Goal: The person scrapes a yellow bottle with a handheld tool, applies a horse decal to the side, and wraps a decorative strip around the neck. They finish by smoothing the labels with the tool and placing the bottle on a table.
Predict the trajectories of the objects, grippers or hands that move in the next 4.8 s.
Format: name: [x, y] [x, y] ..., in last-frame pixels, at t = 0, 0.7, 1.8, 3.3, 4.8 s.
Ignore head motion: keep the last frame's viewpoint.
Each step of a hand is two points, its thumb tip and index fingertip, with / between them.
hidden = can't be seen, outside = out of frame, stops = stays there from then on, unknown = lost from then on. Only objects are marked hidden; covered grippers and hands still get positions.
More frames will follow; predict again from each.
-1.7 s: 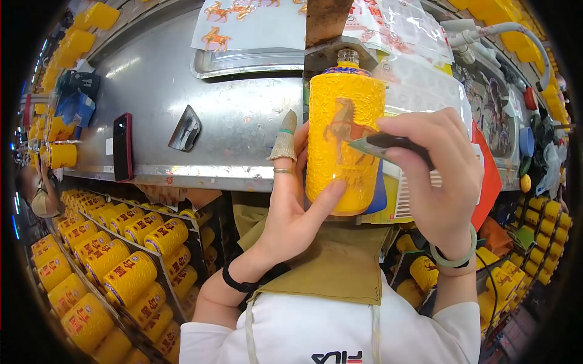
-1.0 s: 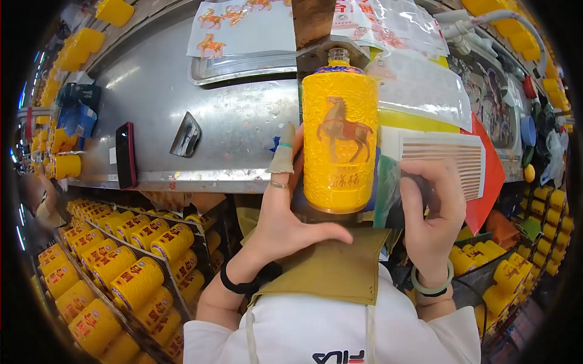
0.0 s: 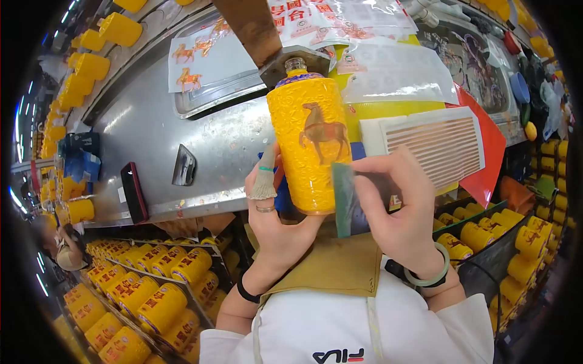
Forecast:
green-edged scraper: [351, 198] [370, 193] [369, 166] [357, 133] [390, 146]
left hand: [327, 198]/[276, 147] [332, 210]/[312, 171] [316, 200]/[299, 169] [337, 204]/[272, 127] [326, 217]/[258, 129]
right hand: [358, 184]/[356, 171] [379, 172]/[376, 156] [377, 146]/[380, 137] [365, 109]/[366, 97] [403, 131]/[399, 124]

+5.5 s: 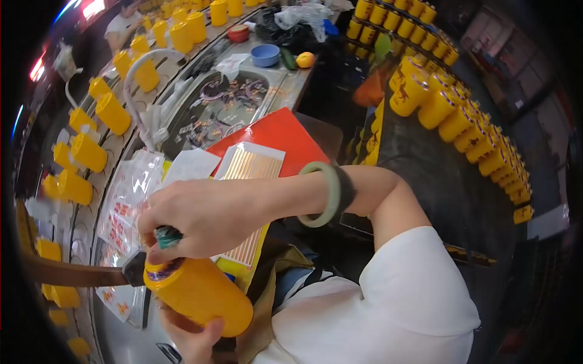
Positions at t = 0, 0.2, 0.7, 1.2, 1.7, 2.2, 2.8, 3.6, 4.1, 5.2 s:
yellow bottle with horse decal: [199, 293] [270, 231] [409, 116] [412, 115] [413, 116] [407, 112] [399, 106] [399, 106] hidden hidden
green-edged scraper: [168, 238] [296, 193] [430, 103] [435, 101] [424, 79] [211, 201] [231, 190] [181, 242] [199, 321] hidden
plain yellow embossed bottle: hidden hidden hidden hidden hidden hidden [58, 263] [74, 314] [151, 330] [161, 296]
left hand: [206, 306]/[179, 279] [261, 297]/[189, 231] [220, 255]/[190, 221] [208, 263]/[183, 238] [191, 277]/[170, 252] [120, 341]/[108, 327] [92, 146]/[89, 137] [69, 248]/[72, 223] [148, 321]/[145, 308] [181, 294]/[155, 295]
right hand: [161, 255]/[159, 240] [275, 202]/[270, 196] [426, 98]/[426, 97] [428, 97]/[429, 97] [416, 78]/[421, 74] [200, 209]/[197, 201] [222, 191]/[224, 186] [171, 248]/[166, 236] [207, 340]/[156, 302] [201, 157]/[200, 154]

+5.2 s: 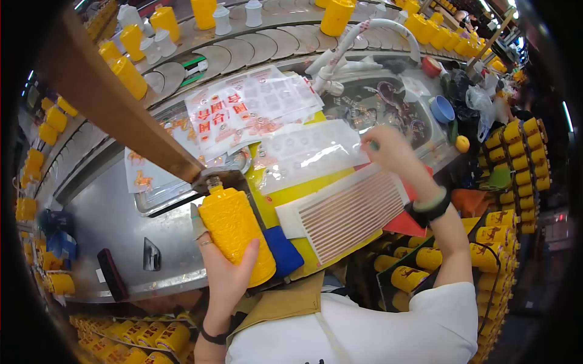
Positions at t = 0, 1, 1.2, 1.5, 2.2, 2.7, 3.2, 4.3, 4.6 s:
green-edged scraper: hidden hidden hidden [381, 117] [304, 222] [313, 228] [302, 253] [300, 252] [307, 228]
purple patterned decal strip: hidden hidden [387, 101] [343, 126] [264, 233] [272, 230] [260, 220] [273, 227] [270, 223]
left hand: [253, 243]/[218, 218] [248, 243]/[207, 214] [251, 244]/[211, 216] [258, 251]/[232, 197] [257, 250]/[229, 202] [255, 235]/[250, 223] [251, 246]/[236, 212] [261, 255]/[247, 241] [249, 256]/[231, 212]
right hand: [366, 148]/[365, 144] [394, 120]/[400, 117] [393, 112]/[401, 117] [351, 120]/[356, 127] [267, 228]/[268, 234] [275, 227]/[274, 238] [280, 231]/[257, 206] [285, 218]/[277, 175] [281, 220]/[287, 193]

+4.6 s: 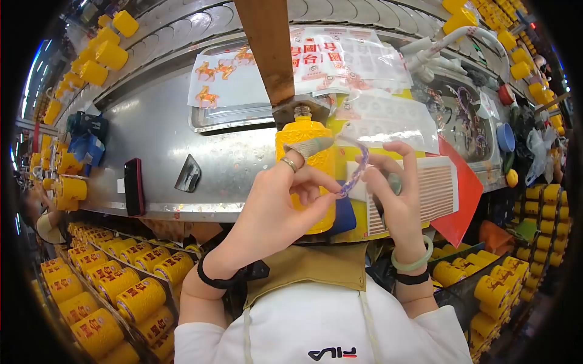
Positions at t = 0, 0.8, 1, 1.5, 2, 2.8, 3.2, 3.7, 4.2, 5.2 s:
green-edged scraper: [390, 188] [417, 151] [410, 133] [382, 117] [356, 106] [348, 118] [361, 125] [350, 140] [363, 140] [348, 143]
purple patterned decal strip: [359, 170] [398, 112] [386, 107] [359, 97] [332, 85] [323, 105] [321, 119] [305, 120] [302, 124] [302, 124]
left hand: [327, 198]/[322, 145] [294, 174]/[267, 130] [312, 173]/[281, 130] [318, 175]/[282, 132] [327, 169]/[272, 121] [327, 168]/[290, 123] [326, 167]/[290, 124] [320, 164]/[298, 124] [312, 170]/[280, 123] [320, 170]/[297, 122]
right hand: [369, 172]/[380, 147] [385, 132]/[389, 115] [375, 120]/[384, 99] [348, 115]/[360, 91] [314, 107]/[331, 80] [316, 120]/[330, 97] [338, 124]/[344, 114] [319, 134]/[316, 123] [333, 130]/[327, 117] [317, 135]/[314, 123]

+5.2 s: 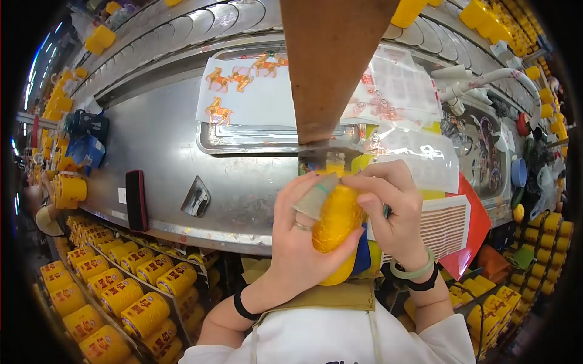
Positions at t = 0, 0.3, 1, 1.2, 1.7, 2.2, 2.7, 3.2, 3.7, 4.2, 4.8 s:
green-edged scraper: [386, 210] [403, 208] [399, 205] [382, 206] [406, 203] [402, 210] [398, 218] [387, 216] stops
purple patterned decal strip: [336, 178] [336, 178] [336, 178] [336, 178] [336, 178] [336, 178] [337, 178] [336, 178] [336, 178] [336, 178] [351, 181]
left hand: [349, 228]/[333, 179] [337, 231]/[311, 177] [333, 226]/[313, 174] [357, 231]/[328, 180] [329, 222]/[310, 178] [331, 228]/[309, 174] [334, 230]/[309, 175] [331, 231]/[316, 181] [332, 230]/[319, 182] [331, 230]/[319, 181] [286, 172]/[317, 157]
right hand: [354, 196]/[350, 180] [372, 190]/[370, 173] [367, 187]/[365, 172] [348, 192]/[346, 176] [375, 185]/[372, 174] [390, 181]/[386, 180] [375, 201]/[367, 180] [358, 204]/[354, 179] [354, 205]/[352, 179] [355, 204]/[353, 179] [361, 203]/[359, 176]

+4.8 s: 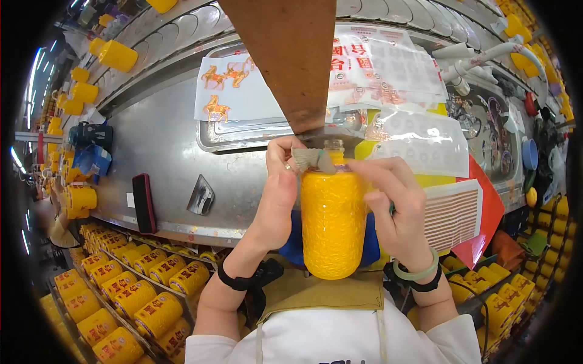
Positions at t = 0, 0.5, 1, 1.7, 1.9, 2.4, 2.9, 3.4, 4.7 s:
green-edged scraper: [392, 208] [369, 258] [361, 260] [369, 262] [362, 260] [399, 230] [389, 210] [403, 229] [366, 272]
left hand: [278, 164]/[314, 147] [258, 163]/[307, 152] [270, 161]/[315, 150] [269, 162]/[312, 152] [277, 160]/[315, 159] [296, 190]/[303, 158] [310, 197]/[311, 166] [280, 157]/[308, 157] [274, 165]/[316, 155]
right hand: [361, 193]/[358, 164] [334, 273]/[364, 203] [353, 249]/[362, 201] [352, 251]/[377, 204] [340, 255]/[366, 201] [353, 231]/[367, 177] [345, 205]/[357, 161] [360, 242]/[386, 185] [350, 259]/[372, 208]

